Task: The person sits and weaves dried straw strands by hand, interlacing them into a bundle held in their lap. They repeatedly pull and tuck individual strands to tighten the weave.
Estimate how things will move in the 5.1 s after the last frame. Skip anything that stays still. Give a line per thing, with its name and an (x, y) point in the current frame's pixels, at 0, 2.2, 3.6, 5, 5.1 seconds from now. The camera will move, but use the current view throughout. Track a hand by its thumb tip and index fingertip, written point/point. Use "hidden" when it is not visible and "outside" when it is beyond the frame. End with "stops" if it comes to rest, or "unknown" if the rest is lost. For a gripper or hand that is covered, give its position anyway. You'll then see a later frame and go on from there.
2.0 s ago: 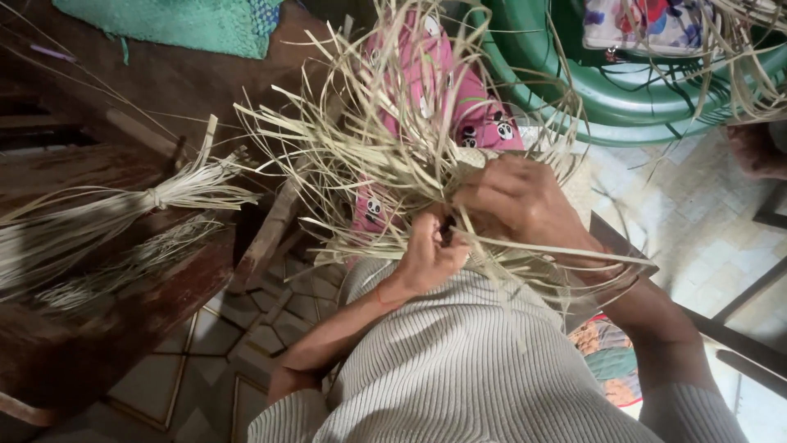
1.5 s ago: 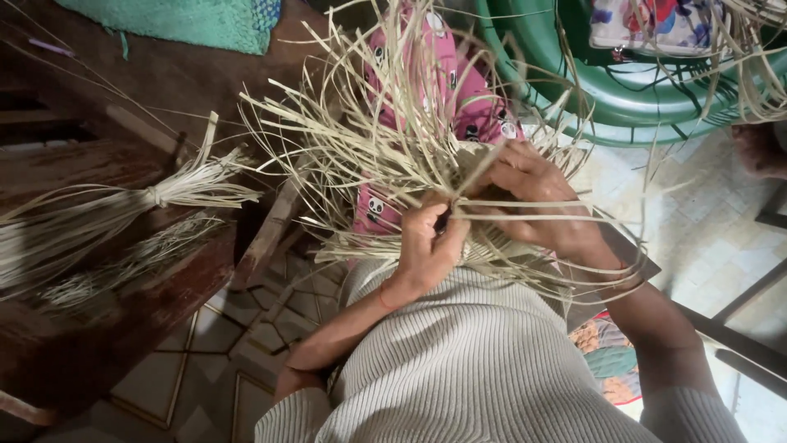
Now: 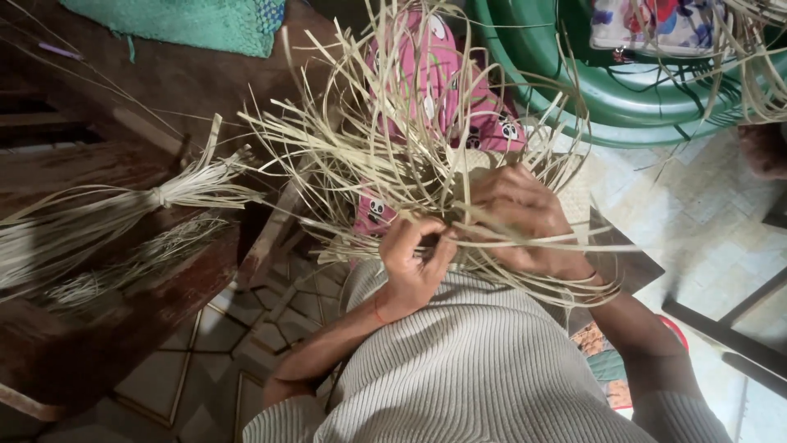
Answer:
partly woven straw basket with loose strands: (460, 187) (475, 182) (471, 194) (463, 187) (463, 186)
left hand: (449, 230)/(443, 232) (430, 256)/(436, 238) (465, 245)/(459, 241) (460, 220)/(458, 229) (459, 220)/(457, 224)
right hand: (474, 246)/(471, 227) (458, 237)/(451, 210) (459, 239)/(480, 243) (483, 220)/(472, 214) (464, 211)/(458, 207)

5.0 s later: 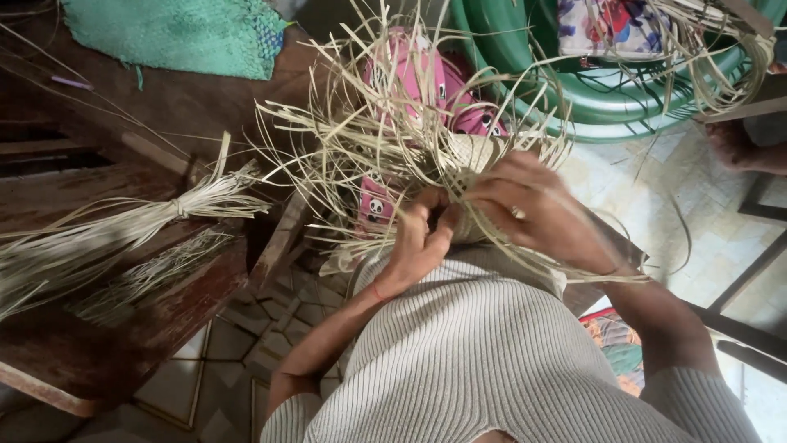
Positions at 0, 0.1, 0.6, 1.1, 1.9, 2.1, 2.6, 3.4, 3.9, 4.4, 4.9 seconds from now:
left hand: (457, 207)/(456, 215) (455, 207)/(454, 211) (447, 211)/(454, 210) (463, 202)/(464, 208) (459, 217)/(464, 192) (460, 219)/(465, 198) (461, 205)/(466, 210) (461, 202)/(470, 200) (473, 206)/(478, 205) (465, 208)/(463, 216) (471, 209)/(467, 223)
right hand: (477, 201)/(467, 196) (459, 196)/(454, 193) (454, 212)/(471, 209) (481, 220)/(484, 203) (479, 208)/(469, 209) (482, 207)/(476, 202) (481, 203)/(476, 201) (485, 210)/(477, 207) (485, 205)/(485, 200) (479, 183)/(474, 176) (496, 204)/(484, 197)

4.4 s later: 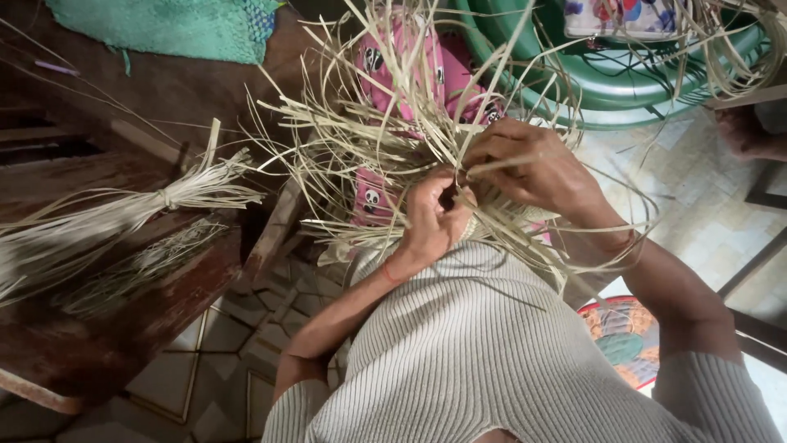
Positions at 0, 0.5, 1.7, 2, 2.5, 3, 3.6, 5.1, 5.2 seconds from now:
left hand: (462, 200)/(460, 208) (468, 201)/(464, 215) (486, 182)/(470, 202) (484, 187)/(479, 181) (477, 190)/(466, 213) (482, 198)/(475, 206) (474, 195)/(472, 198) (462, 173)/(460, 160) (464, 172)/(461, 161)
right hand: (476, 173)/(471, 165) (494, 196)/(481, 188) (531, 217)/(501, 229) (534, 219)/(506, 230) (539, 216)/(506, 229) (534, 183)/(521, 173) (501, 202)/(501, 181) (471, 167)/(466, 155) (468, 166)/(465, 155)

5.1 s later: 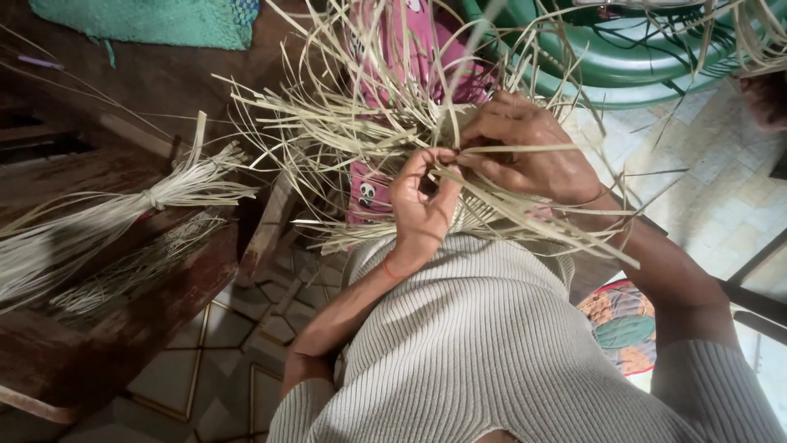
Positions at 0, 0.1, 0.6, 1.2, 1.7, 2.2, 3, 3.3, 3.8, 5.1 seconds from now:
partly woven straw basket with loose strands: (455, 150) (455, 149) (455, 151) (433, 148) (426, 150) (425, 150) (427, 145) (416, 143) (421, 146) (425, 141)
left hand: (456, 169)/(454, 155) (457, 168)/(454, 156) (462, 172)/(461, 175) (418, 187)/(398, 185) (403, 214)/(405, 210) (404, 201)/(397, 199) (338, 209)/(345, 200) (384, 201)/(376, 173) (389, 195)/(401, 188) (414, 168)/(422, 177)
right hand: (465, 162)/(460, 149) (462, 162)/(458, 149) (476, 183)/(476, 179) (434, 237)/(425, 228) (421, 231)/(407, 220) (418, 235)/(408, 226) (428, 214)/(419, 207) (425, 215)/(417, 204) (418, 214)/(413, 208) (438, 149)/(445, 150)

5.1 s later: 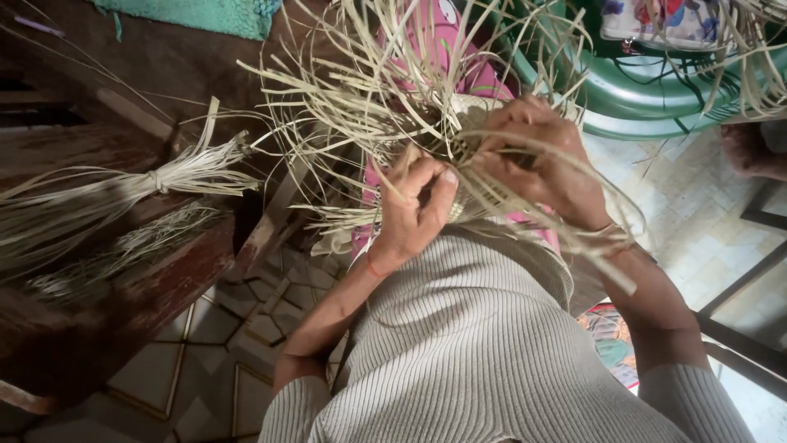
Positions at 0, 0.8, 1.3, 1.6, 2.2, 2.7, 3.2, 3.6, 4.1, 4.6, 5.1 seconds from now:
partly woven straw basket with loose strands: (462, 148) (464, 148) (462, 148) (463, 147) (468, 148) (469, 150) (474, 155) stops
left hand: (449, 173)/(453, 183) (451, 165)/(452, 171) (450, 170)/(450, 167) (449, 167)/(447, 176) (460, 168)/(452, 175) (446, 174)/(459, 180) (461, 175)/(462, 186) (463, 186)/(463, 191) (467, 191)/(470, 202) (461, 197)/(460, 202) (467, 195)/(473, 206)
right hand: (478, 156)/(482, 159) (547, 82)/(539, 84) (485, 162)/(474, 143) (451, 143)/(448, 134) (461, 147)/(459, 141) (471, 187)/(468, 175) (499, 185)/(493, 168) (485, 187)/(476, 187) (474, 182)/(475, 177) (484, 178)/(480, 181) (489, 195)/(480, 187)

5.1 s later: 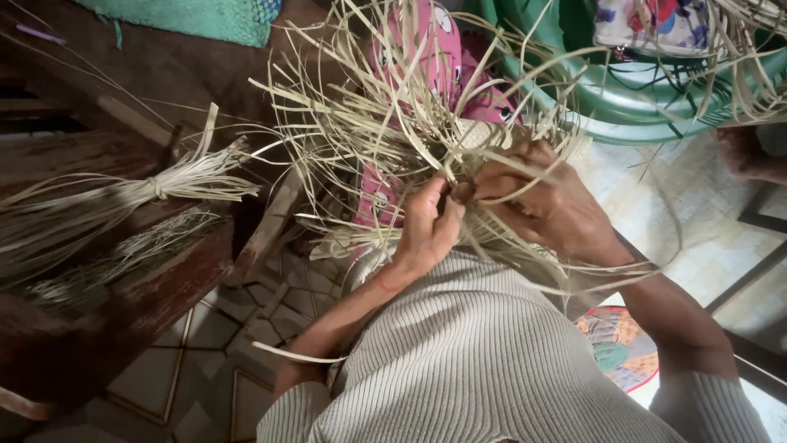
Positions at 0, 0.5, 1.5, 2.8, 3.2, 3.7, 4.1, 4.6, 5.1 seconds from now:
partly woven straw basket with loose strands: (470, 167) (473, 171) (471, 169) (482, 167) (485, 168) (498, 180) (489, 179) stops
left hand: (464, 201)/(470, 212) (469, 203)/(472, 216) (465, 202)/(470, 219) (474, 192)/(475, 209) (468, 195)/(463, 214) (472, 206)/(472, 202) (463, 211)/(467, 206) (464, 222)/(465, 218) (482, 212)/(473, 223)
right hand: (486, 201)/(477, 193) (480, 205)/(474, 193) (488, 185)/(480, 176) (497, 235)/(493, 233) (504, 239)/(496, 236) (514, 223)/(502, 215) (492, 214)/(478, 191) (490, 229)/(486, 212) (495, 245)/(498, 241)

